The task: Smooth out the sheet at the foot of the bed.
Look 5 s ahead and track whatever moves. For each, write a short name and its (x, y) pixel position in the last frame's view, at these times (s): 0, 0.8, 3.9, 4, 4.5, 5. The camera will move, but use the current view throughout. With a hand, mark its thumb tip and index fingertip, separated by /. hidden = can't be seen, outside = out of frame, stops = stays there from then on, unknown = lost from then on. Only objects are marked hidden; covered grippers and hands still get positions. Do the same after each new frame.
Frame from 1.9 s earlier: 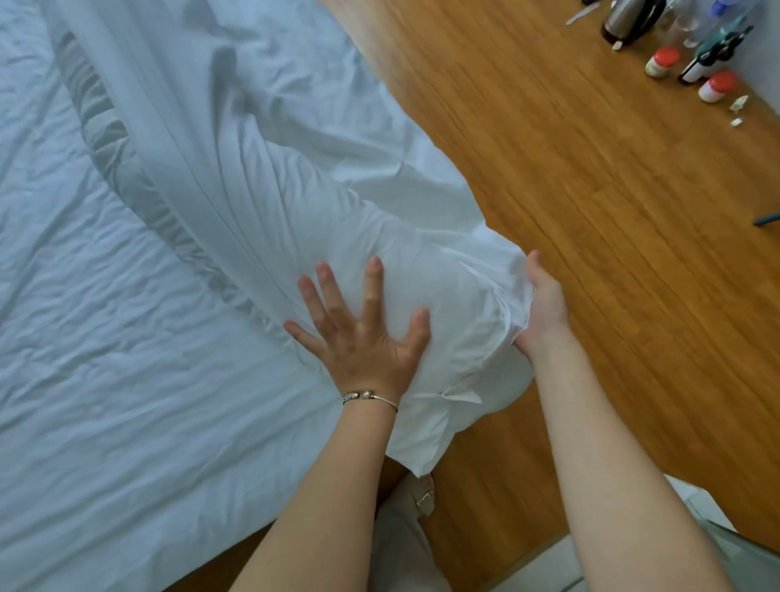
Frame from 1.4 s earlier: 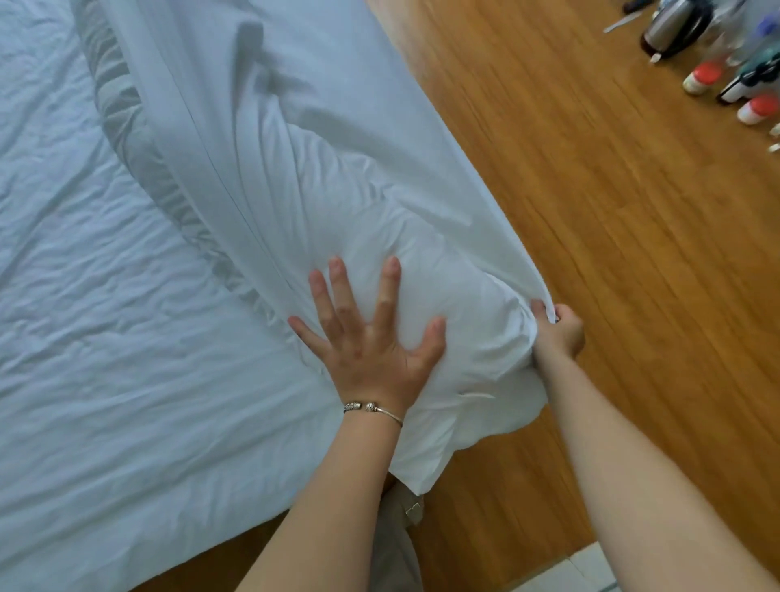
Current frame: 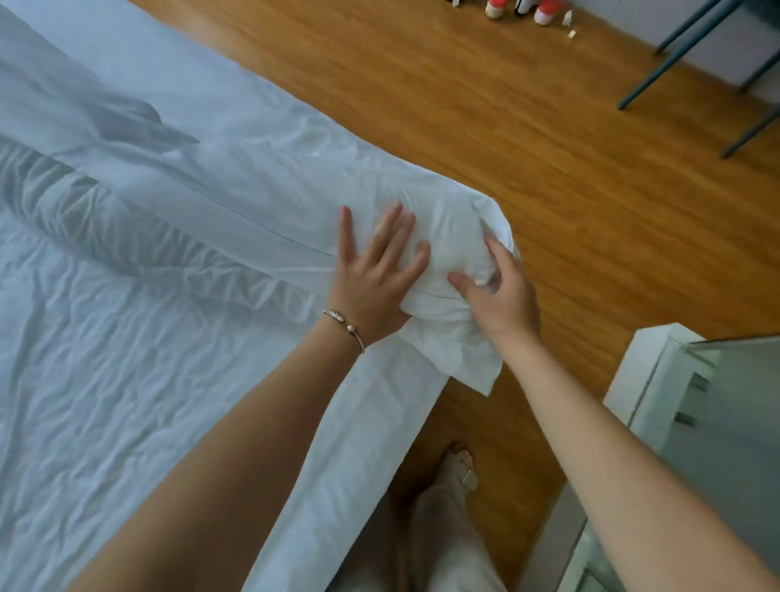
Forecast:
white duvet in cover: (256, 195) (280, 156) (315, 242) (306, 239) (230, 212) (196, 198)
left hand: (415, 281)/(413, 244) (444, 216)/(449, 199) (401, 326)/(442, 327) (392, 322)/(443, 329) (364, 358)/(390, 286) (312, 349)/(317, 316)
right hand: (447, 271)/(485, 230) (433, 240)/(442, 237) (446, 352)/(435, 335) (460, 360)/(463, 356) (384, 337)/(434, 264) (359, 351)/(373, 235)

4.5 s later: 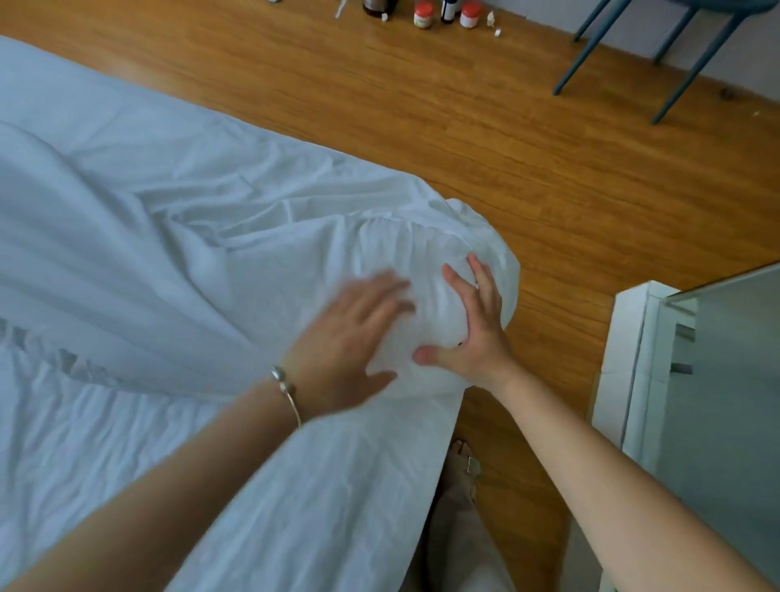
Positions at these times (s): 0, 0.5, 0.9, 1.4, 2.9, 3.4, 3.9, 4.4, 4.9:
white duvet in cover: (232, 250) (194, 242) (171, 255) (182, 239) (323, 250) (322, 276) (320, 284) (310, 281) (163, 299)
left hand: (395, 371)/(410, 294) (335, 373)/(338, 339) (360, 358)/(363, 353) (422, 287)/(412, 297) (427, 259)/(426, 271) (415, 257)/(418, 270) (420, 260)/(423, 276) (431, 273)/(428, 282) (347, 327)/(332, 349)
right hand: (409, 346)/(442, 265) (393, 364)/(382, 247) (383, 422)/(415, 310) (439, 276)/(445, 283) (481, 196)/(463, 209) (470, 236)/(479, 244) (476, 236)/(485, 251) (488, 239)/(470, 219) (416, 372)/(399, 344)

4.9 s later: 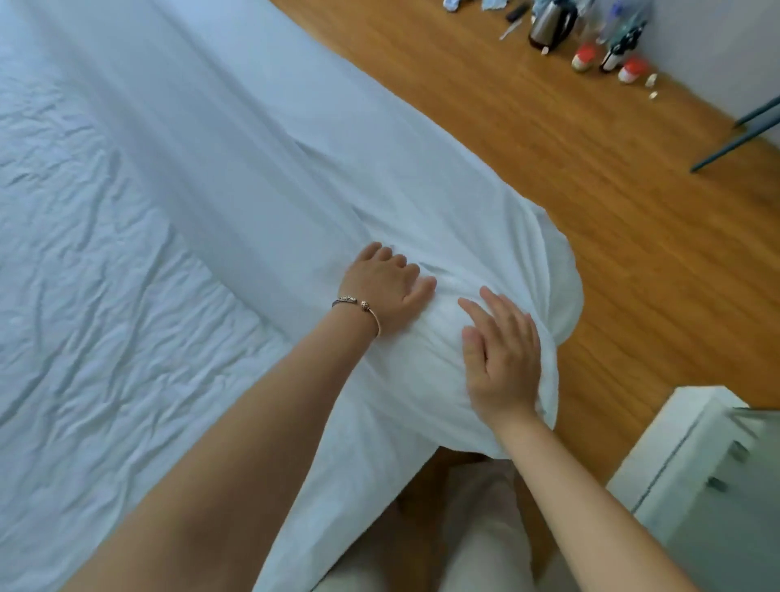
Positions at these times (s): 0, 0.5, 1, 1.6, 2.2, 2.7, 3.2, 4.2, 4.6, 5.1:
white duvet in cover: (311, 195) (289, 231) (273, 213) (253, 235) (234, 244) (301, 265) (352, 311) (313, 339) (289, 323) (336, 268)
left hand: (427, 272)/(404, 290) (337, 355)/(345, 347) (408, 339)/(407, 334) (292, 457)/(314, 422) (320, 442)/(343, 431) (410, 405)/(394, 377) (370, 482)/(338, 443) (317, 499)/(320, 493) (400, 467)/(365, 425) (487, 397)/(446, 377)
right hand: (469, 326)/(461, 304) (381, 386)/(399, 349) (458, 347)/(463, 377) (443, 397)/(452, 408) (418, 421)/(423, 395) (469, 386)/(504, 369) (520, 375)/(516, 374) (412, 446)/(426, 470) (444, 465)/(445, 457) (566, 388)/(553, 375)

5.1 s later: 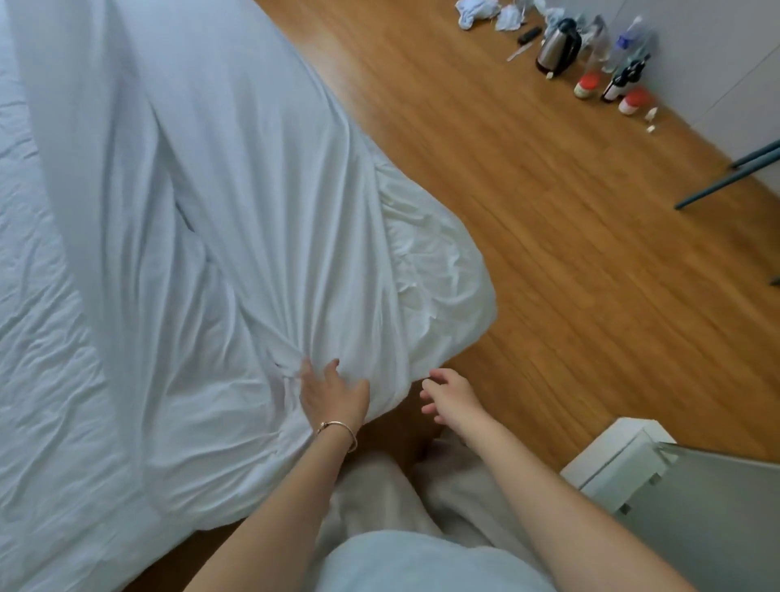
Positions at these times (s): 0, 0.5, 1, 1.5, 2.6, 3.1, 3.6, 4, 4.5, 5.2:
white duvet in cover: (244, 256) (205, 278) (205, 278) (205, 278) (205, 278) (205, 278) (205, 278) outside outside outside
left hand: (359, 380)/(334, 360) (515, 251)/(498, 252) (505, 60)/(491, 67) outside outside outside outside outside outside outside
right hand: (428, 382)/(427, 372) (531, 241)/(524, 241) (520, 47)/(513, 56) outside outside outside outside outside outside outside

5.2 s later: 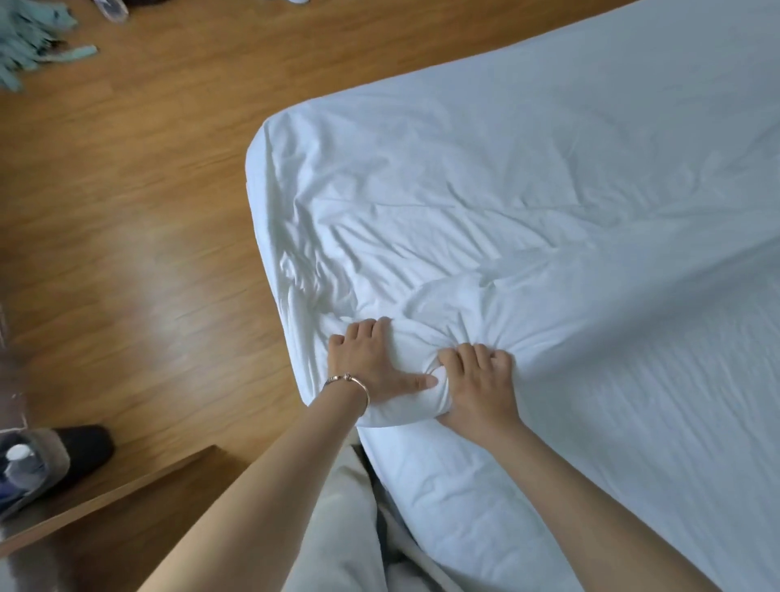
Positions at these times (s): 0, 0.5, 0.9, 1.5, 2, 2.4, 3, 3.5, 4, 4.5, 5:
white duvet in cover: (512, 201) (513, 255) (514, 281) (547, 341) (550, 389) (558, 394) (610, 496) (618, 530) (587, 494) (612, 554) outside
left hand: (436, 377)/(384, 319) (451, 442)/(395, 398) (479, 454)/(451, 371) (494, 520)/(445, 443) outside/(486, 551) outside/(472, 504) outside outside outside outside outside
right hand: (440, 407)/(447, 368) (460, 407)/(447, 332) (474, 485)/(494, 425) (510, 559)/(516, 488) outside/(530, 521) outside/(553, 555) outside outside outside outside outside

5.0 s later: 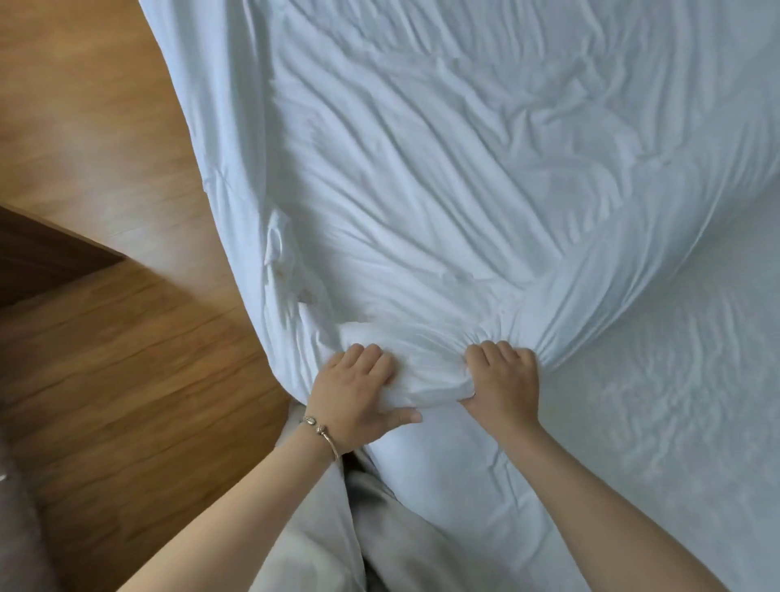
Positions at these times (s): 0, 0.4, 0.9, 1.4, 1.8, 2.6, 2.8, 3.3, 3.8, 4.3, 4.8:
white duvet in cover: (439, 171) (450, 173) (432, 220) (488, 295) (493, 298) (497, 361) (509, 364) (546, 414) (573, 454) (582, 480) (552, 478)
left hand: (422, 409)/(384, 374) (441, 376)/(405, 329) (447, 422)/(413, 382) (501, 507)/(466, 482) (475, 504)/(430, 431) (528, 560)/(482, 511) outside/(504, 518) outside outside outside outside
right hand: (463, 405)/(472, 373) (453, 405)/(473, 367) (465, 405)/(459, 340) (522, 472)/(530, 466) (505, 486)/(526, 448) (568, 546)/(574, 540) (586, 565)/(591, 557) outside/(576, 523) outside outside outside

